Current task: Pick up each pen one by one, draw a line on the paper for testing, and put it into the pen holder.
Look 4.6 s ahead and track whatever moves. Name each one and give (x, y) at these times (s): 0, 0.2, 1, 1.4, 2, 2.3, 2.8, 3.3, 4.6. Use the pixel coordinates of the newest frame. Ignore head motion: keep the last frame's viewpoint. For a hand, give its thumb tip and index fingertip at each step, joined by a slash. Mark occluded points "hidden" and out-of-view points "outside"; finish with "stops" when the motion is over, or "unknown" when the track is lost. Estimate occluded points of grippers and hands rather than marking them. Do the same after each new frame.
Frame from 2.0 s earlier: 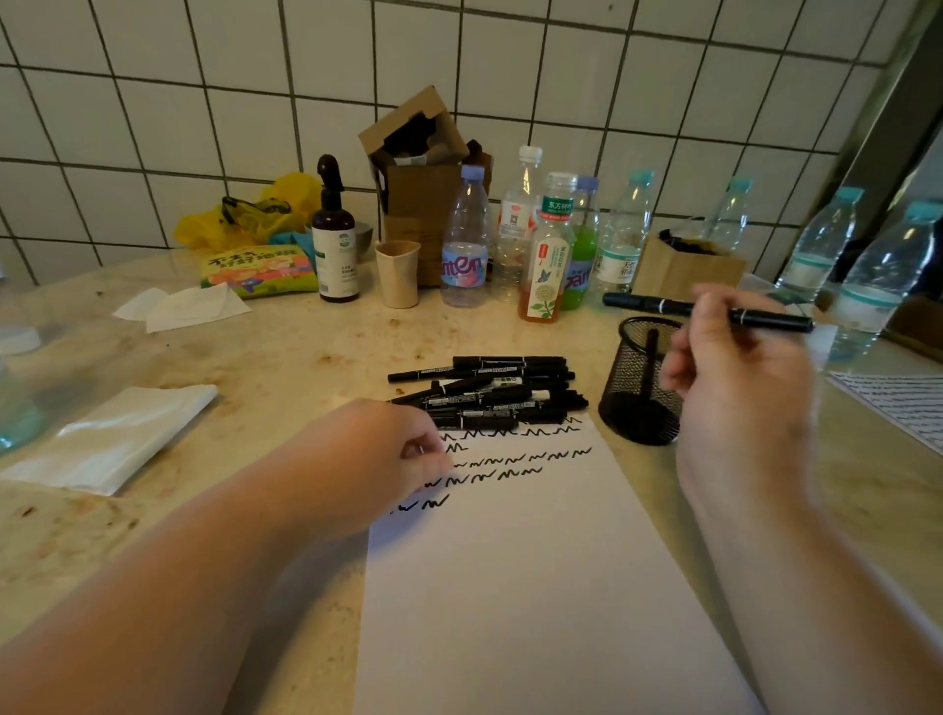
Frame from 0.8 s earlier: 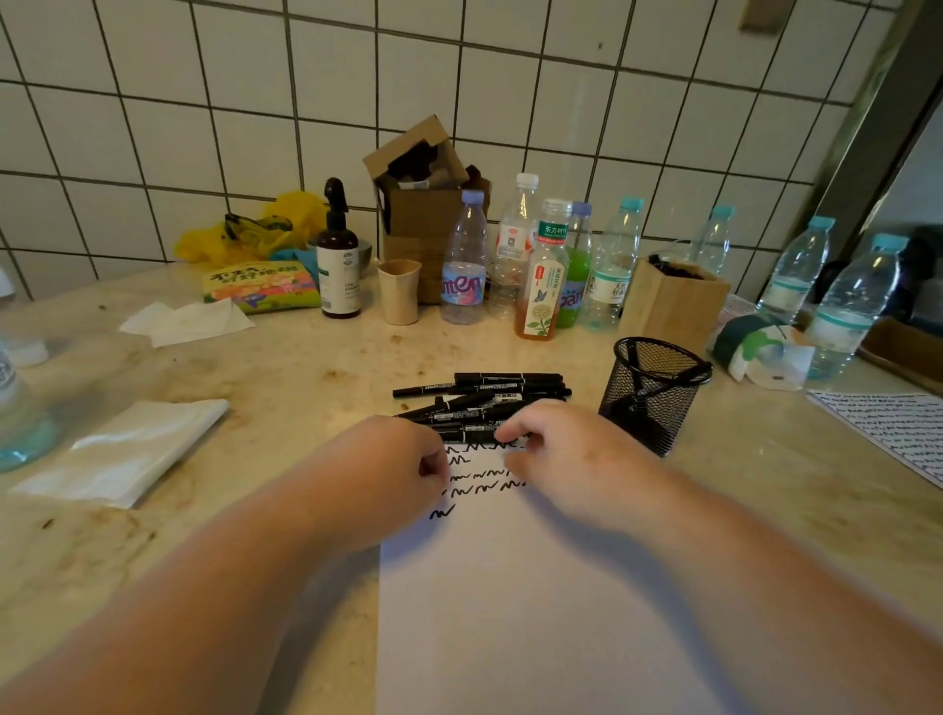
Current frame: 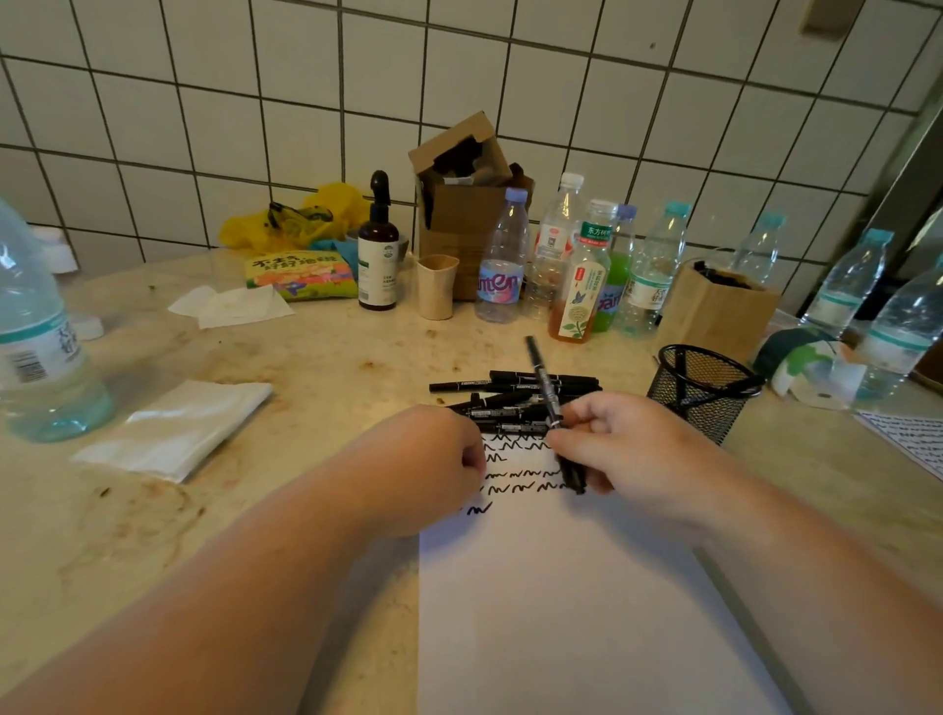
black marker pen: (554, 413) (595, 422) (669, 435) (592, 462) (587, 465) (598, 463) (609, 431) (571, 437) (745, 361)
left hand: (467, 457)/(481, 473) (488, 428)/(495, 452) (509, 439)/(497, 471) (480, 436)/(468, 457) (478, 437)/(462, 463) (479, 441)/(467, 461) (491, 450)/(494, 446) (506, 447)/(509, 447) (522, 444)/(520, 436)
right hand: (544, 428)/(546, 435) (554, 438)/(551, 436) (642, 422)/(610, 429) (560, 458)/(550, 476) (555, 463)/(549, 483) (566, 461)/(558, 481) (597, 407)/(577, 425) (579, 424)/(568, 429) (751, 345)/(731, 340)

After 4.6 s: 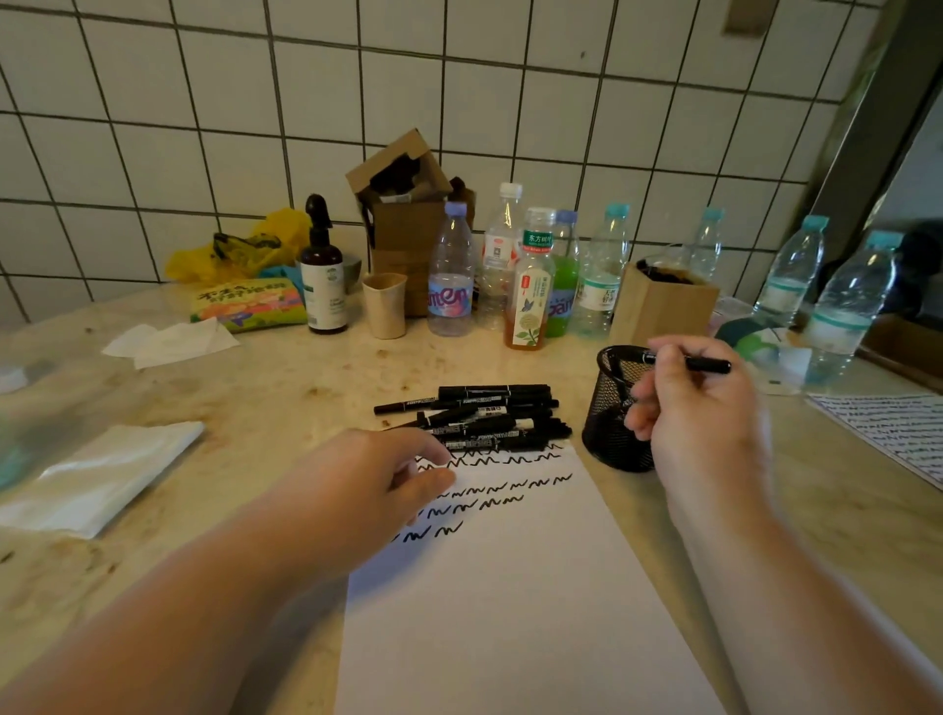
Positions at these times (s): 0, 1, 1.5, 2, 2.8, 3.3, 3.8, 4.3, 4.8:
black marker pen: (670, 358) (608, 376) stops
black marker pen: hidden hidden (469, 427) (505, 399) (548, 449) (584, 439) (554, 478) (557, 477) (588, 451)
left hand: (453, 463)/(456, 454) (427, 485)/(430, 502) (417, 482)/(420, 507) (420, 479)/(415, 506) (466, 464)/(462, 493) (443, 444)/(428, 471) (435, 479)/(419, 494) (434, 478)/(418, 494) (437, 481)/(427, 492)
right hand: (674, 342)/(651, 339) (515, 454)/(504, 428) (477, 422)/(469, 399) (486, 429)/(488, 413) (529, 428)/(485, 448) (559, 418)/(533, 448) (517, 471)/(519, 498) (520, 474)/(519, 497) (553, 442)/(547, 461)

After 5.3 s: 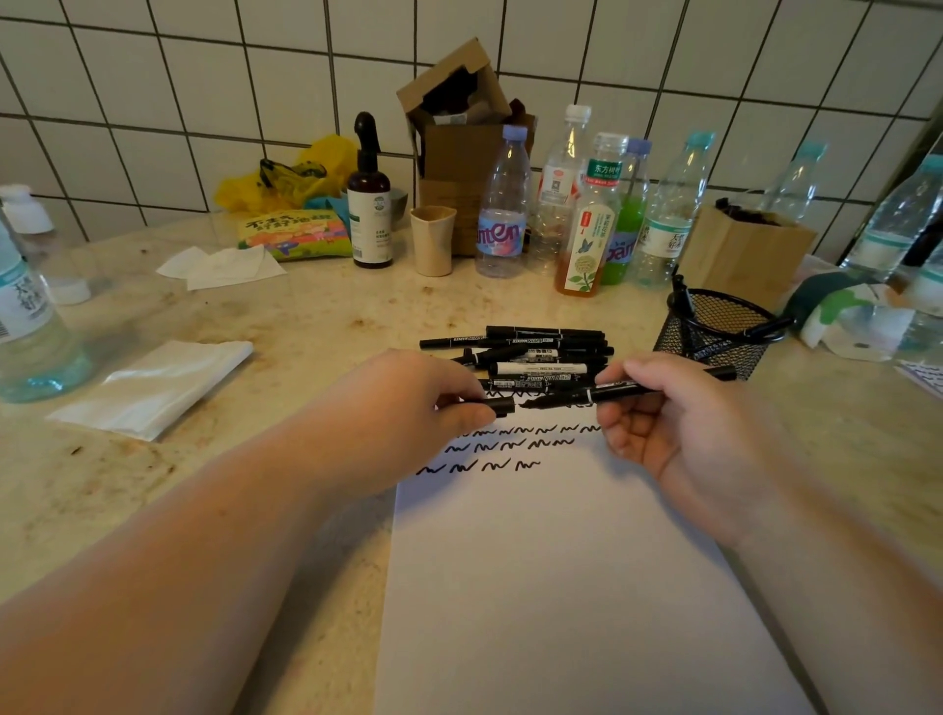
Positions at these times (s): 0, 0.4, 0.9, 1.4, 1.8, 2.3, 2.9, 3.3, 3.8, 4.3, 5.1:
black marker pen: (626, 389) (580, 396) (584, 404) (596, 363) (761, 293) (768, 311) (749, 310) (733, 310) stops
black marker pen: hidden hidden hidden hidden (531, 385) (531, 385) (531, 385) (531, 385) (518, 391) (600, 392) (708, 359)
left hand: (495, 403)/(492, 406) (505, 405)/(506, 402) (506, 417)/(500, 425) (506, 400)/(515, 392) (488, 396)/(496, 405) (483, 401)/(496, 413) (482, 406)/(489, 419) (477, 414)/(486, 427) (475, 420)/(480, 437) (503, 406)/(492, 424) (509, 413)/(489, 459)
right hand: (620, 364)/(597, 381) (594, 386)/(576, 388) (583, 396)/(572, 404) (613, 355)/(587, 349) (772, 289)/(759, 271) (782, 292)/(775, 276) (672, 322)/(663, 290) (545, 381)/(533, 364) (540, 389)/(536, 382) (574, 408)/(578, 414) (679, 349)/(661, 366)

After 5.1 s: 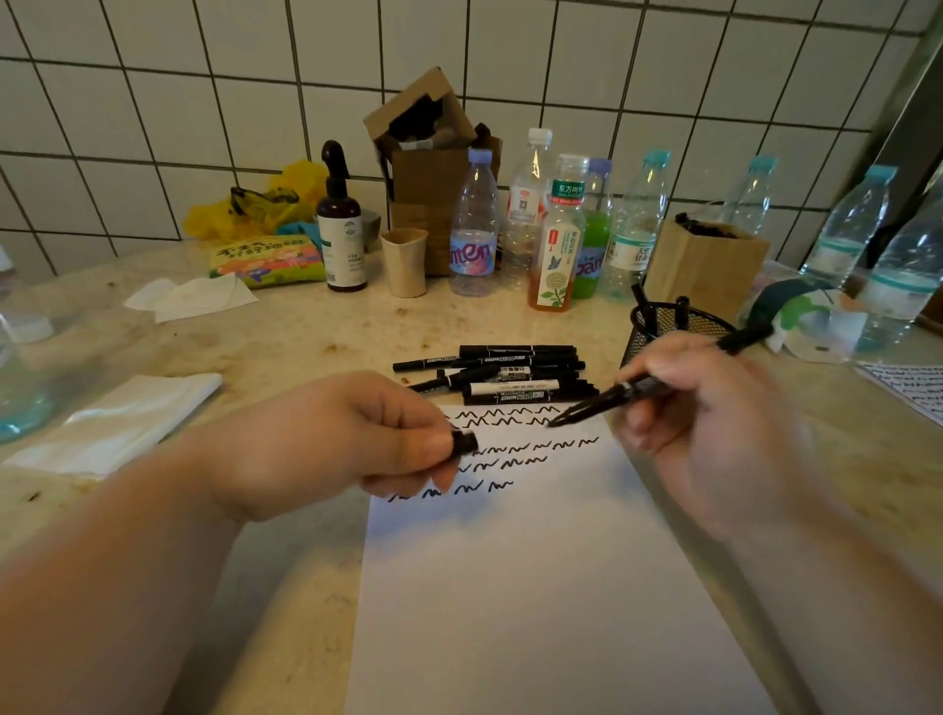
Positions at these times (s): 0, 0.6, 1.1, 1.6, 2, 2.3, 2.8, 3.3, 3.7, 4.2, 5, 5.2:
black marker pen: (660, 377) (599, 428) (599, 428) (627, 406) (595, 405) (556, 418) (550, 435) (638, 349) (748, 320) (692, 339) hidden hidden
left hand: (472, 439)/(455, 486) (457, 428)/(449, 443) (456, 432)/(444, 453) (461, 433)/(457, 443) (468, 429)/(472, 432) (476, 433)/(481, 434) (485, 460)/(488, 487) (471, 422)/(474, 406) (474, 441)/(474, 442) (465, 443)/(464, 453) stops
right hand: (636, 367)/(617, 386) (555, 429)/(560, 452) (556, 429)/(555, 450) (581, 397)/(583, 429) (588, 383)/(559, 398) (564, 401)/(554, 407) (558, 426)/(544, 425) (645, 330)/(621, 339) (742, 299)/(726, 301) (713, 315)/(736, 286) (546, 425)/(536, 430) (552, 402)/(533, 385)

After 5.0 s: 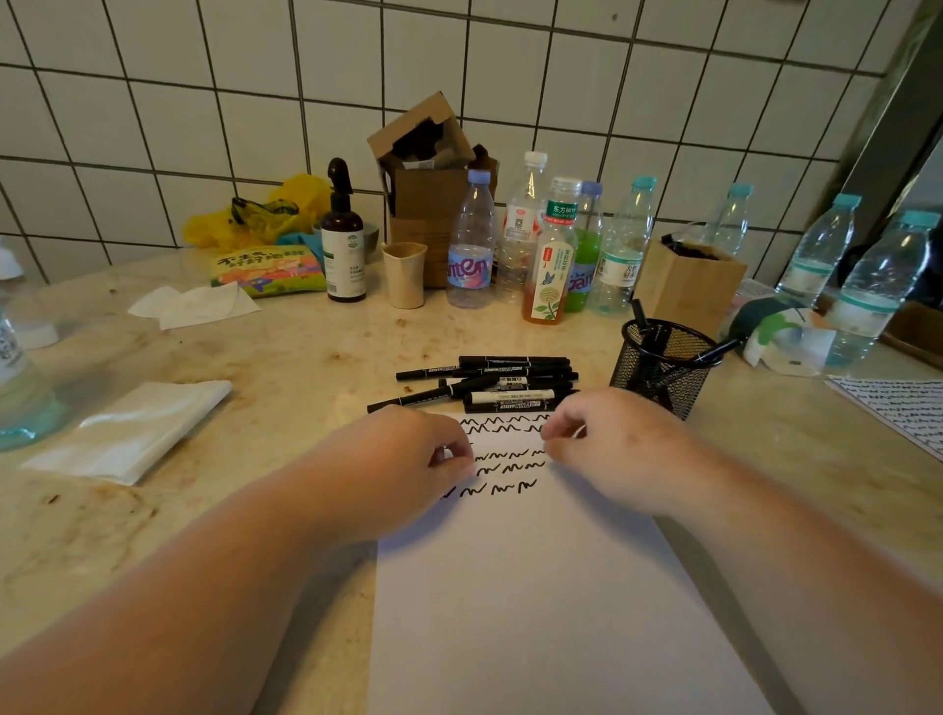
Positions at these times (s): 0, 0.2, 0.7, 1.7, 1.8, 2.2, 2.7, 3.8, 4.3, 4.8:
black marker pen: (520, 405) (520, 405) (523, 411) (597, 435) (600, 441) (684, 421) (620, 444) (633, 418) (569, 430) (562, 442)
left hand: (474, 450)/(472, 461) (474, 453)/(472, 463) (474, 455)/(472, 463) (535, 459)/(528, 487) (532, 463)/(531, 494) (496, 458)/(478, 499) (476, 449)/(464, 466) (482, 443)/(480, 455) (492, 444)/(494, 442) (490, 448)/(486, 463)
right hand: (545, 432)/(536, 437) (549, 410)/(531, 395) (534, 403)/(533, 399) (566, 414)/(559, 438) (559, 422)/(564, 447) (649, 402)/(654, 418) (591, 431)/(584, 451) (598, 390)/(593, 412) (592, 421)/(570, 421) (574, 433)/(553, 432)

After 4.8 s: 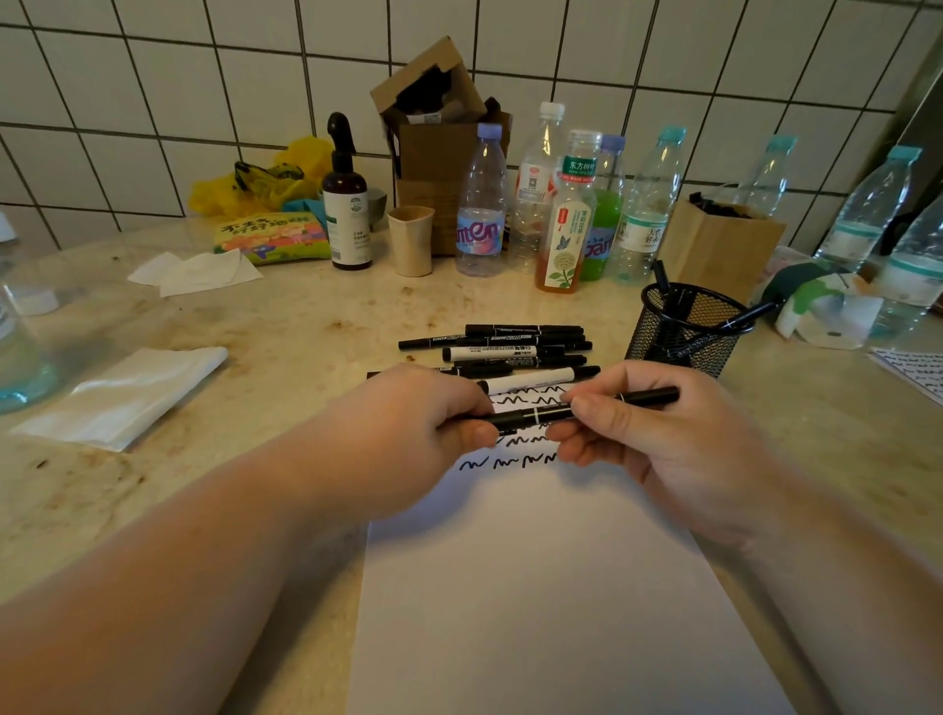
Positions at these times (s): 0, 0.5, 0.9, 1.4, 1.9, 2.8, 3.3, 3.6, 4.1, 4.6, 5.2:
black marker pen: (567, 411) (599, 371) (749, 305) (722, 313) hidden hidden hidden hidden hidden hidden hidden
white marker with black cap: (536, 379) (536, 379) (536, 379) (536, 379) (524, 378) (613, 394) (601, 400) (661, 399) (653, 400) (642, 408) (676, 387)
left hand: (491, 419)/(487, 435) (488, 388)/(500, 387) (462, 393)/(459, 418) (463, 396)/(459, 421) (459, 409)/(456, 435) (486, 417)/(476, 435) (529, 429)/(523, 443) (505, 442)/(486, 474) (473, 404)/(460, 423) (467, 414)/(452, 436) (471, 414)/(456, 434)
right hand: (582, 403)/(560, 402) (630, 372)/(595, 359) (741, 293)/(732, 285) (757, 292)/(786, 256) (550, 382)/(528, 368) (593, 383)/(595, 398) (558, 394)/(565, 410) (617, 414)/(635, 421) (608, 388)/(622, 418) (603, 401)/(610, 428) (633, 369)/(637, 413)

